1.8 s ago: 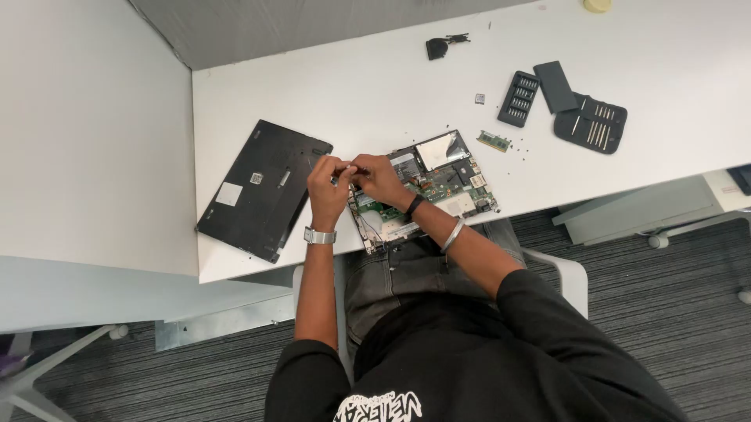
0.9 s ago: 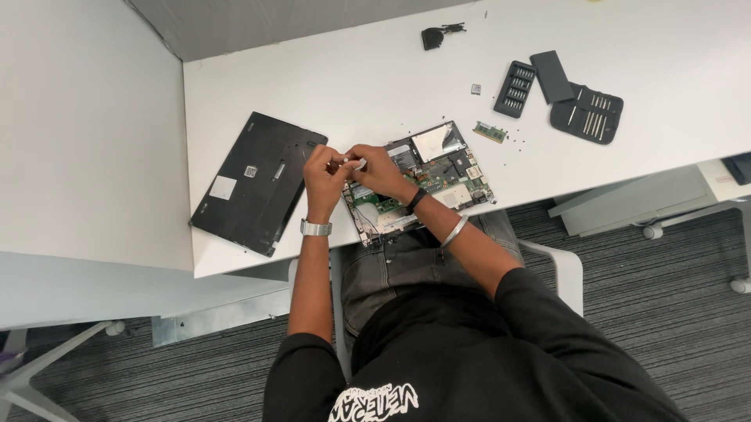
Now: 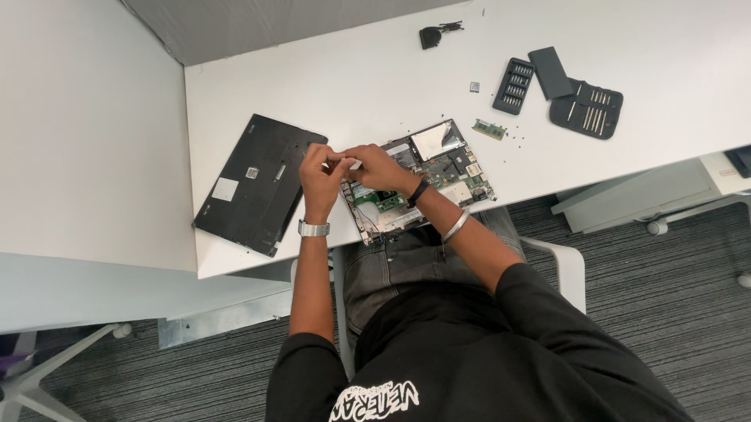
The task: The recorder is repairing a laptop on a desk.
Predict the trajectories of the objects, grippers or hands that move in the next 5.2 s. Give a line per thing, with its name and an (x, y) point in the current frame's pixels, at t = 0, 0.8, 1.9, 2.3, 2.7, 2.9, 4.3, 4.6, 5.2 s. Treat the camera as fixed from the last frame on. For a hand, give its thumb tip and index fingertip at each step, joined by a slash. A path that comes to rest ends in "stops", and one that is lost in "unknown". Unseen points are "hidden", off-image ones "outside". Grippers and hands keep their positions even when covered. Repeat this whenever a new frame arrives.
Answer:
silver precision screwdriver: (354, 165) (355, 156) (374, 166) (372, 179) (371, 183) (370, 177) (368, 135) (369, 135) (367, 147)
black laptop battery with white label: (398, 154) (398, 154) (371, 168) (371, 171) (370, 169) (372, 168) (369, 156) (370, 157) (370, 164)
small black speaker with wire: hidden hidden (330, 171) (328, 180) (337, 163) (348, 152) (336, 159) (334, 162) (336, 167)
left hand: (355, 159)/(344, 157) (340, 151)/(332, 146) (332, 174)/(330, 164) (327, 184)/(318, 174) (334, 167)/(332, 161) (342, 159)/(343, 152) (329, 162)/(330, 155) (329, 164)/(327, 159) (337, 166)/(339, 161)
right hand: (343, 176)/(338, 164) (347, 160)/(350, 157) (377, 170)/(371, 161) (373, 185)/(369, 177) (375, 187)/(369, 183) (374, 182)/(366, 177) (361, 151)/(363, 145) (360, 151)/(362, 144) (359, 172)/(361, 152)

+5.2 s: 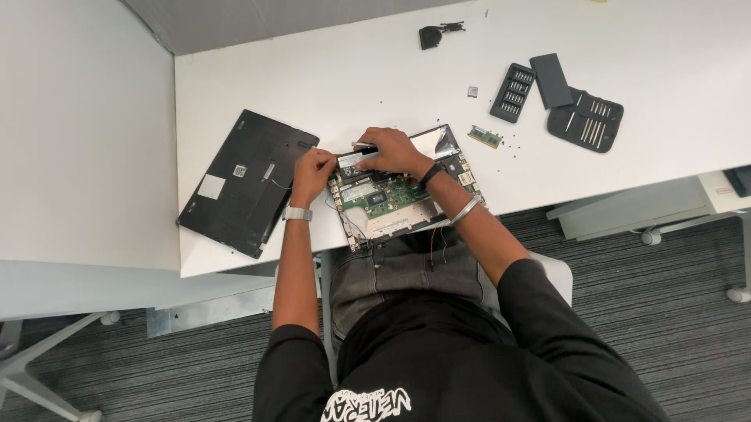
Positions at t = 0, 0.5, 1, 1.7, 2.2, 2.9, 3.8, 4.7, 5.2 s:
silver precision screwdriver: (365, 145) (364, 150) (363, 152) (360, 155) (358, 156) (350, 157) (346, 152) (352, 144) (355, 146)
left hand: (334, 163)/(337, 158) (333, 180)/(328, 160) (333, 177)/(329, 162) (327, 176)/(326, 176) (327, 174)/(328, 181) (325, 173)/(327, 181) (328, 173)/(323, 175) (335, 177)/(328, 165) (341, 180)/(330, 166)
right hand: (356, 171)/(359, 150) (360, 182)/(359, 151) (361, 179)/(359, 153) (354, 166)/(353, 155) (351, 168)/(352, 157) (345, 181)/(341, 162) (336, 173)/(345, 160) (343, 173)/(356, 158) (355, 168)/(356, 158)

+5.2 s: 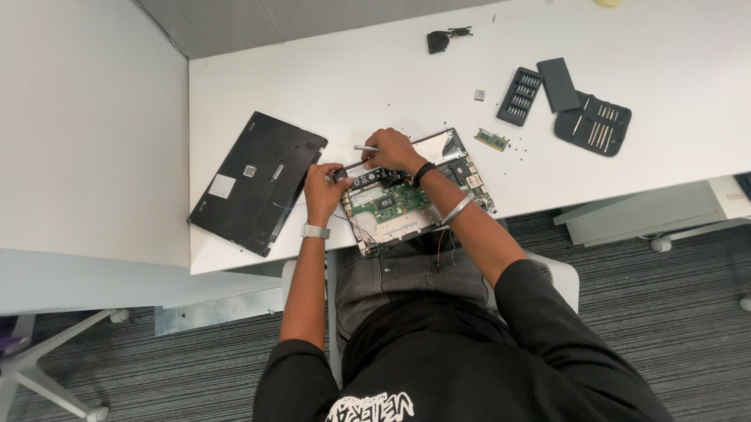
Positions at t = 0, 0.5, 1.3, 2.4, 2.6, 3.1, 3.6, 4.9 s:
silver precision screwdriver: (367, 148) (374, 146) (387, 156) (372, 176) (368, 165) (391, 165) (388, 177) (401, 159)
left hand: (353, 181)/(342, 167) (352, 180)/(341, 171) (351, 178)/(345, 165) (364, 198)/(361, 193) (365, 200)/(362, 195) (343, 189)/(339, 180) (348, 191)/(344, 184) (364, 184)/(363, 180)
right hand: (366, 170)/(368, 160) (365, 167)/(373, 157) (380, 163)/(375, 164) (374, 192)/(360, 164) (362, 181)/(357, 165) (369, 169)/(379, 174) (372, 185)/(377, 182) (382, 158)/(378, 157)

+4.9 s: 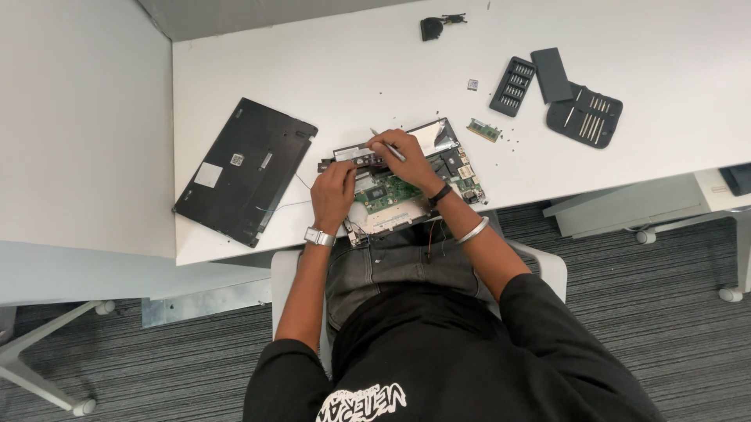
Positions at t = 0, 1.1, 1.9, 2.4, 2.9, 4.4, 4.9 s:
silver precision screwdriver: (391, 148) (386, 142) (442, 164) (421, 194) (419, 200) (416, 171) (392, 177)
left hand: (354, 173)/(352, 168) (350, 183)/(345, 181) (394, 185)/(386, 169) (393, 162)/(386, 163) (387, 171)/(394, 166) (379, 178)/(380, 174) (359, 185)/(353, 181)
right hand: (372, 146)/(367, 145) (372, 148)/(367, 140) (427, 159)/(422, 149) (409, 193)/(407, 184) (404, 193)/(402, 186) (411, 171)/(397, 164) (393, 184)/(381, 176)

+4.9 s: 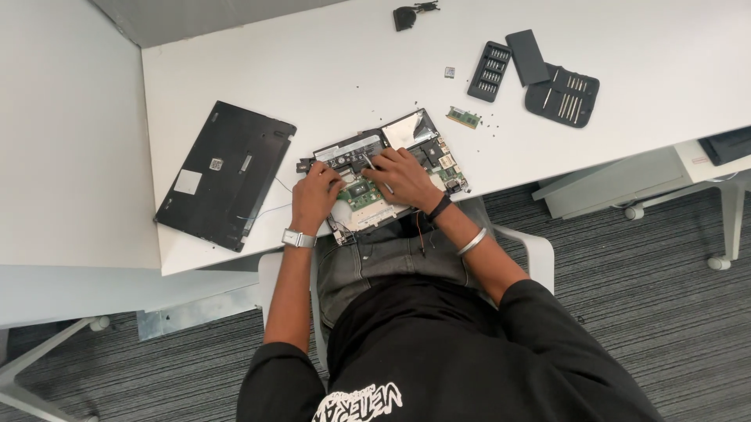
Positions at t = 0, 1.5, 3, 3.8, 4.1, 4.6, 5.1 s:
silver precision screwdriver: (377, 172) (368, 168) (364, 163) (371, 175) stops
left hand: (344, 183)/(338, 179) (344, 183)/(340, 183) (338, 176)/(342, 170) (340, 176)/(341, 173) (322, 159)/(317, 146) (335, 174)/(324, 154) (337, 172)/(327, 149)

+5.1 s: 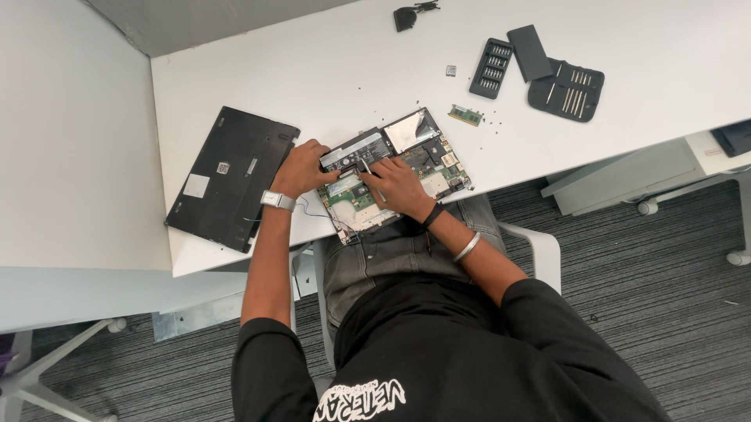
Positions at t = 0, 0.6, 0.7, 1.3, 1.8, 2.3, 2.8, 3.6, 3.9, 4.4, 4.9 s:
silver precision screwdriver: (370, 172) (370, 172) (370, 173) (341, 130) (342, 127) (340, 130) (341, 131) (338, 137) (339, 140) stops
black laptop battery with white label: (356, 154) (356, 154) (355, 154) (347, 158) (344, 157) (342, 158) (343, 159) (342, 162) (344, 163) (345, 163) (349, 178)
small black speaker with wire: hidden hidden hidden (304, 166) (303, 171) (305, 165) (306, 167) (308, 168) (310, 169) (311, 169) (322, 195)
left hand: (337, 174)/(328, 152) (336, 176)/(327, 154) (335, 175)/(327, 153) (312, 170)/(306, 161) (301, 161)/(299, 161) (310, 159)/(308, 158) (307, 160)/(304, 159) (308, 171)/(306, 163) (310, 171)/(306, 166) (310, 172)/(306, 159) (336, 203)/(318, 191)
right hand: (372, 184)/(362, 176) (372, 183)/(362, 175) (372, 182)/(363, 175) (345, 172)/(333, 152) (344, 170)/(332, 149) (342, 170)/(332, 149) (343, 171)/(334, 151) (340, 170)/(336, 158) (344, 173)/(336, 159) (348, 173)/(336, 157) (355, 177)/(340, 162)

